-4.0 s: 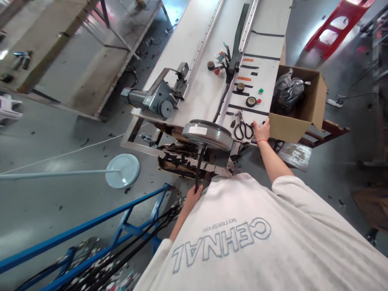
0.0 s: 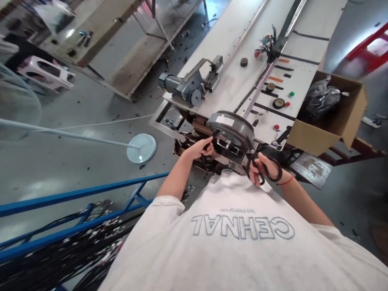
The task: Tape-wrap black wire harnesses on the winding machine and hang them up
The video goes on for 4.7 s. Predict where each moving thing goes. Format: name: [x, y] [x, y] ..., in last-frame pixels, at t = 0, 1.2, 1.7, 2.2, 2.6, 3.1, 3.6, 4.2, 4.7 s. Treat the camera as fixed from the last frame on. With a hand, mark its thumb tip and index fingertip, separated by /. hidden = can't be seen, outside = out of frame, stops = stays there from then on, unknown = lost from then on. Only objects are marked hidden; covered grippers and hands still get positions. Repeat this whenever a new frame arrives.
black wire harness with colored connectors: [241, 103] [242, 115] [241, 115] [244, 114] [241, 108] [245, 111] [244, 109] stops
black-handled scissors: [261, 165] [262, 134] stops
left hand: [216, 138]/[215, 149] [221, 149]/[222, 156] [217, 171]/[215, 178] [219, 154]/[218, 161] [211, 146]/[212, 151] [218, 152]/[219, 157] [218, 168]/[217, 170] [215, 171]/[213, 177] [221, 157]/[220, 161]
right hand: [255, 150]/[255, 171] [278, 103]/[287, 98] [276, 105]/[287, 97] [263, 111]/[265, 104] [221, 145]/[220, 145] [218, 143]/[212, 137] [273, 124]/[288, 120] [277, 123]/[293, 126] [276, 124]/[292, 126]

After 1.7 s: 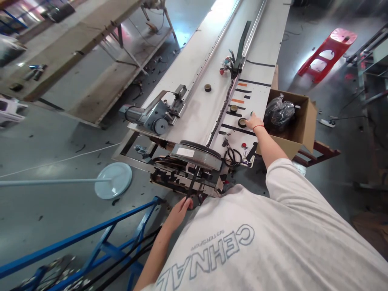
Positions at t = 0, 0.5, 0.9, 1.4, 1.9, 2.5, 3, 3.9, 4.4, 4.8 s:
black wire harness with colored connectors: [210, 136] [213, 136] [207, 131] [213, 133] [214, 129] [211, 130] [211, 130] [213, 125] [212, 126] [214, 123]
left hand: [191, 200]/[191, 207] [190, 181]/[193, 187] [180, 175]/[185, 179] [192, 177]/[195, 181] [195, 193]/[196, 195] [192, 198]/[190, 205] [196, 182]/[196, 186] [188, 199]/[187, 205] [192, 187]/[189, 195] [196, 180]/[196, 185]
right hand: [244, 121]/[252, 113] [229, 132]/[230, 124] [195, 169]/[194, 168] [190, 169]/[183, 163] [242, 140]/[255, 135] [247, 138]/[263, 138] stops

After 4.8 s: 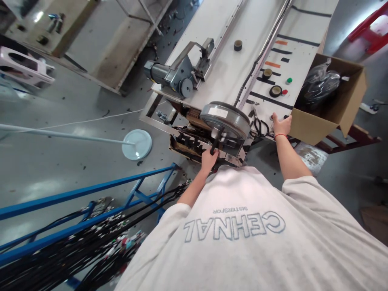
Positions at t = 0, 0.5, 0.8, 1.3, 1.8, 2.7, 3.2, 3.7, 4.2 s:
black wire harness with colored connectors: [241, 91] [242, 91] [242, 91] [242, 90] [242, 90] [242, 87] [243, 84] stops
left hand: [216, 150]/[216, 154] [211, 164]/[210, 168] [212, 158]/[210, 165] [219, 147]/[218, 153] [215, 153]/[213, 158] [212, 152]/[216, 158] [204, 138]/[210, 140] [208, 133]/[211, 137] [212, 164]/[213, 167]

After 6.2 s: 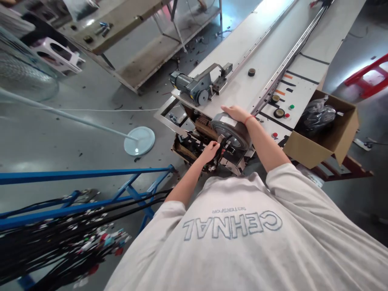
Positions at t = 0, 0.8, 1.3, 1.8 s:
black wire harness with colored connectors: [267, 91] [252, 96] [254, 100] [251, 94]
black-handled scissors: hidden [268, 150] [232, 152] [263, 135]
left hand: [220, 145]/[222, 145] [216, 137]/[215, 142] [214, 132]/[212, 136] [213, 143]/[210, 148]
right hand: [224, 107]/[229, 119] [262, 155]/[263, 150] [221, 144]/[228, 160] [260, 132]/[262, 139]

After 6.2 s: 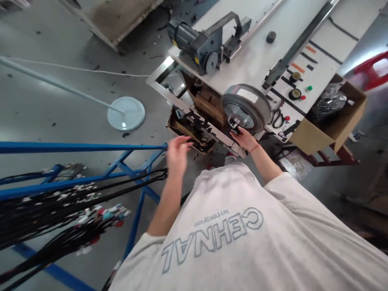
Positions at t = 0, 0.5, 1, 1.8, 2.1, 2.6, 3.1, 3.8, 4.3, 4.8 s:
black wire harness with colored connectors: hidden hidden hidden hidden hidden hidden outside [41, 258] [92, 273] [280, 139]
left hand: [187, 146]/[185, 141] [237, 132]/[234, 131] [241, 139]/[237, 141] [235, 138]/[232, 142] [239, 140]/[237, 141] [212, 133]/[203, 125] outside [181, 166]/[190, 175] unknown
right hand: [238, 126]/[238, 128] [268, 121]/[266, 124] [252, 99]/[251, 108] [234, 134]/[236, 141] [245, 141]/[244, 144] [238, 147]/[232, 151] [187, 157]/[187, 159] [95, 255]/[101, 233] [215, 171]/[220, 164] [329, 103]/[286, 120]

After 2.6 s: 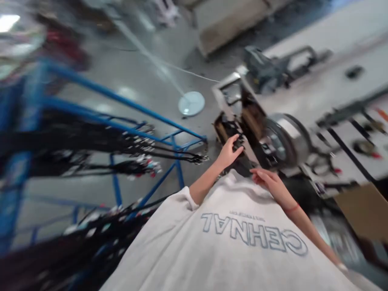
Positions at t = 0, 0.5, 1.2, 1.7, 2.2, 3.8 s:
black wire harness with colored connectors: hidden [91, 136] [115, 171] [126, 196] [296, 186] [261, 140]
left hand: [240, 146]/[236, 136] [101, 136]/[106, 137] [202, 161]/[205, 172] [23, 202]/[65, 195] [280, 182]/[279, 203] [262, 135]/[259, 139]
right hand: [256, 170]/[250, 171] [208, 156]/[209, 158] [132, 186]/[139, 176] [228, 180]/[234, 177] [376, 178]/[311, 170] [265, 143]/[269, 137]

